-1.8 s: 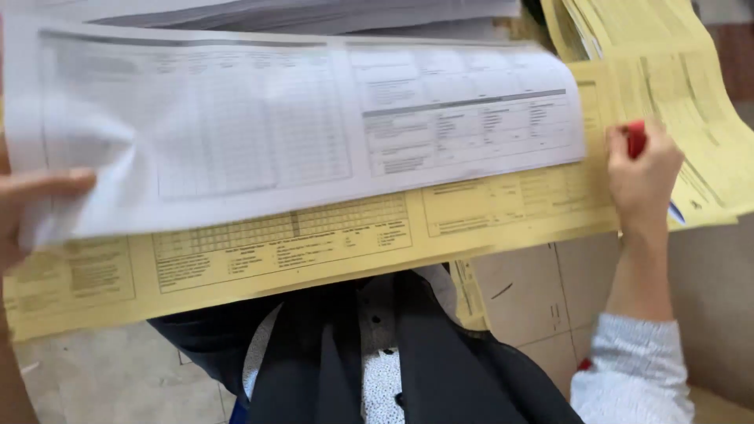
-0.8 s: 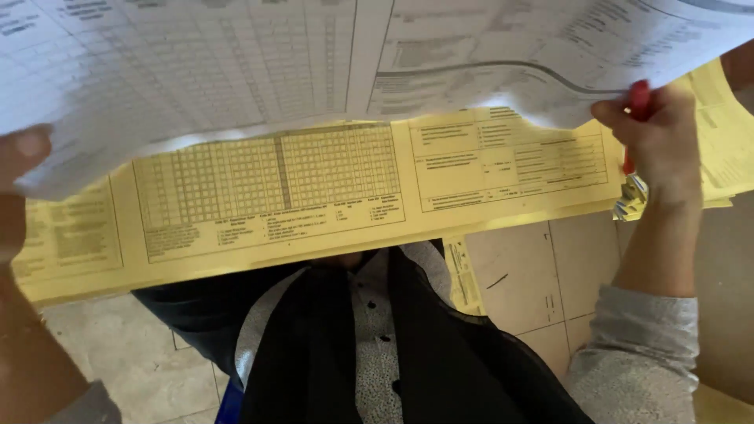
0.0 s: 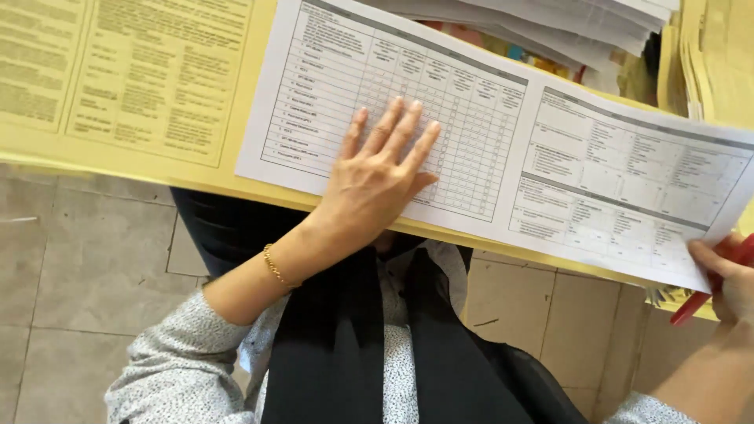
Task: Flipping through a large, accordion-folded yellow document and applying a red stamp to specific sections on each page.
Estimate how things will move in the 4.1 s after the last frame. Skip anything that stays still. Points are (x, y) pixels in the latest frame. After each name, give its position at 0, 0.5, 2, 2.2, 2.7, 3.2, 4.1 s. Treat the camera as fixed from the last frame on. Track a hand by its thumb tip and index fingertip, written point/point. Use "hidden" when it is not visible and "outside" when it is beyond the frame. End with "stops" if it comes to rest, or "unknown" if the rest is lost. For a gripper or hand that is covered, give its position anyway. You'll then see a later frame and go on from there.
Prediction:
red pen-shaped tool: (710, 289) (716, 284) (713, 254) (716, 258) (711, 259) outside (534, 181)
white printed form sheet: (501, 147) (505, 145) (469, 146) (474, 150) (475, 151) (406, 115) hidden
long yellow form booklet: (224, 106) (228, 102) (419, 215) (427, 222) (439, 222) (565, 158) (354, 115)
left hand: (437, 179)/(438, 124) (440, 176)/(441, 127) (649, 207)/(630, 203) (681, 206)/(662, 206) (658, 203)/(645, 213) (525, 138)/(531, 142) (263, 74)/(273, 50)
right hand: (692, 245)/(698, 244) (693, 244)/(695, 234) (666, 226)/(690, 198) (667, 229)/(693, 203) (662, 232)/(692, 203) (733, 228)/(751, 214) (488, 187)/(498, 134)

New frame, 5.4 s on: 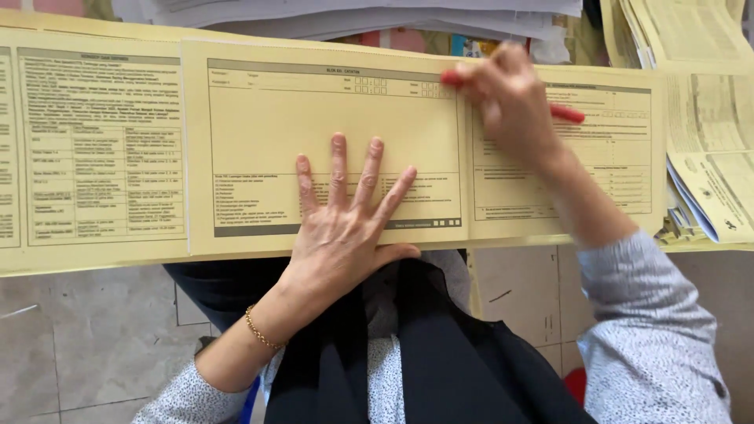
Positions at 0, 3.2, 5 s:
red pen-shaped tool: (512, 97) (654, 166) hidden
long yellow form booklet: (330, 147) (583, 60) (583, 60)
white printed form sheet: hidden outside (400, 187)
left hand: (421, 258)/(415, 166) outside/(361, 5) (182, 188)/(172, 161)
right hand: (463, 83)/(458, 81) (643, 157)/(642, 158) unknown

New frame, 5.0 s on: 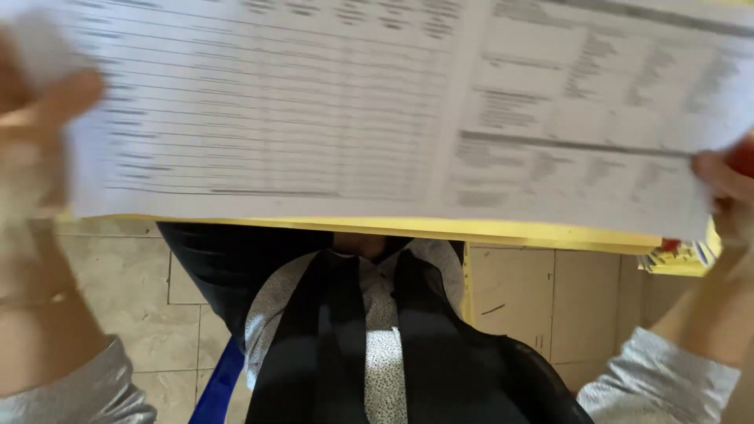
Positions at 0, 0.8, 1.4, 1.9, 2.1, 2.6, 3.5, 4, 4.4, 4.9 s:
red pen-shaped tool: hidden (708, 160) (705, 158) (745, 110) (744, 143) (706, 141) (719, 145) (715, 147) (639, 126) (548, 101)
white printed form sheet: (401, 106) (456, 59) (455, 59) (435, 54) (426, 49) (398, 68) (392, 69) (389, 67) (346, 44) (169, 69)
long yellow form booklet: (353, 225) (107, 61) (103, 61) (102, 46) (82, 23) (307, 171) (312, 169) (310, 170) (583, 85) (339, 35)
left hand: (113, 72)/(96, 30) (363, 119)/(351, 54) (359, 114)/(346, 55) (359, 110)/(356, 58) (335, 122)/(405, 74) (644, 111)/(617, 100) (643, 100)/(622, 102) (625, 97)/(603, 111) (566, 70)/(551, 97) (216, 9)/outside

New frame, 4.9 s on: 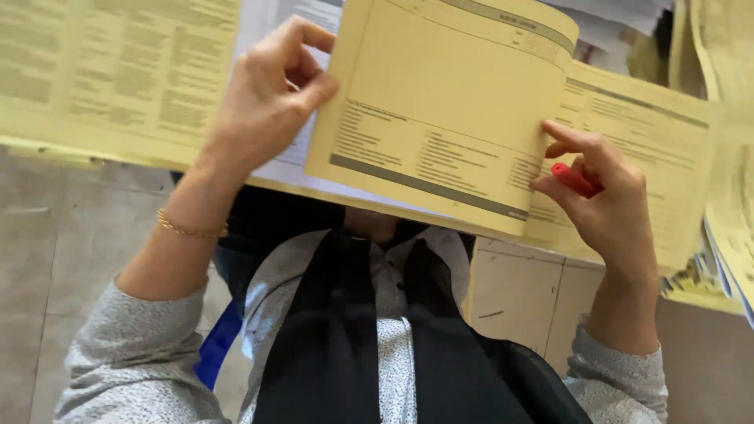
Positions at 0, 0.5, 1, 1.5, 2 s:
red pen-shaped tool: (575, 180) (519, 168) (509, 164) (528, 204) (575, 86)
long yellow form booklet: (412, 112) (346, 110) (342, 112) (365, 110) (369, 105)
left hand: (334, 83)/(336, 59) (237, 74)/(248, 47) (228, 76)/(234, 32) (429, 238)/(451, 145) (427, 232)/(446, 148)
right hand: (535, 180)/(552, 129) (474, 168)/(487, 114) (464, 170)/(474, 118) (495, 195)/(481, 180) (532, 61)/(528, 51)

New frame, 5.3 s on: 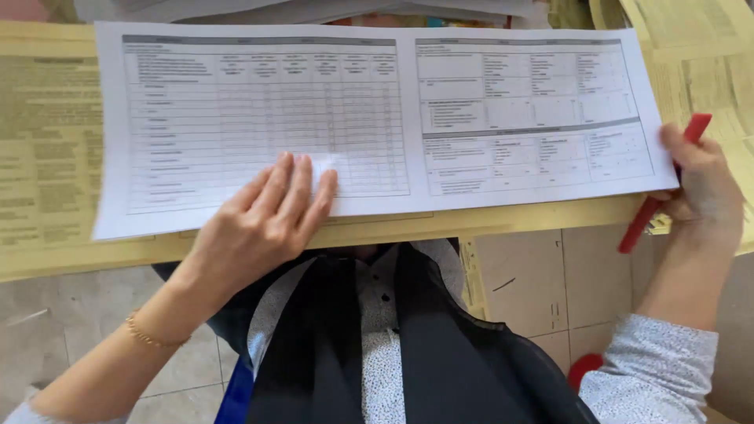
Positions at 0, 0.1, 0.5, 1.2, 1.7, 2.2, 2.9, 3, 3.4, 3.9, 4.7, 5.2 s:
red pen-shaped tool: (663, 185) (667, 184) (673, 188) (680, 194) (675, 181) (674, 175) (707, 149) (659, 157) (637, 153) (653, 155) (653, 156) (624, 161)
white printed form sheet: (383, 124) (386, 125) (372, 102) (414, 127) (414, 125) (410, 125) (379, 140) (365, 144) (365, 143) (364, 142) (366, 142) (360, 140)
long yellow form booklet: (330, 233) (330, 233) (330, 233) (90, 183) (103, 189) (101, 186) (274, 242) (294, 242) (313, 235) (313, 234) (311, 236) (306, 235)
left hand: (299, 182)/(330, 173) (309, 199)/(333, 184) (39, 87)/outside (145, 162)/(123, 96) (331, 174)/(314, 130) (331, 170)/(314, 128) (408, 170)/(427, 132) (469, 161)/(468, 140) (572, 145)/(558, 135) (575, 146)/(560, 137) (576, 146)/(561, 138) (554, 140)/(554, 142)
right hand: (662, 130)/(652, 149) (639, 146)/(637, 144) unknown

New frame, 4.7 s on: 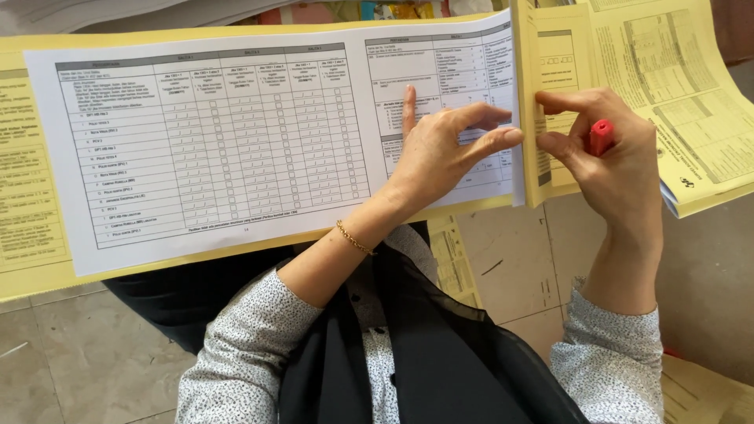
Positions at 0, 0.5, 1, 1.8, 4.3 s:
red pen-shaped tool: (601, 137) (574, 143) (547, 142) (372, 154) (675, 223)
white printed form sheet: (312, 144) (308, 142) (142, 164) hidden hidden
long yellow form booklet: (265, 245) (262, 244) (311, 120) (196, 169) (664, 85)
left hand: (518, 133)/(511, 124) (503, 127)/(505, 128) (249, 131)/(253, 104) (59, 186)/(60, 157) unknown
right hand: (534, 135)/(544, 98) (526, 133)/(531, 98) (501, 131)/(503, 99) (344, 176)/(328, 122) (687, 187)/(719, 193)

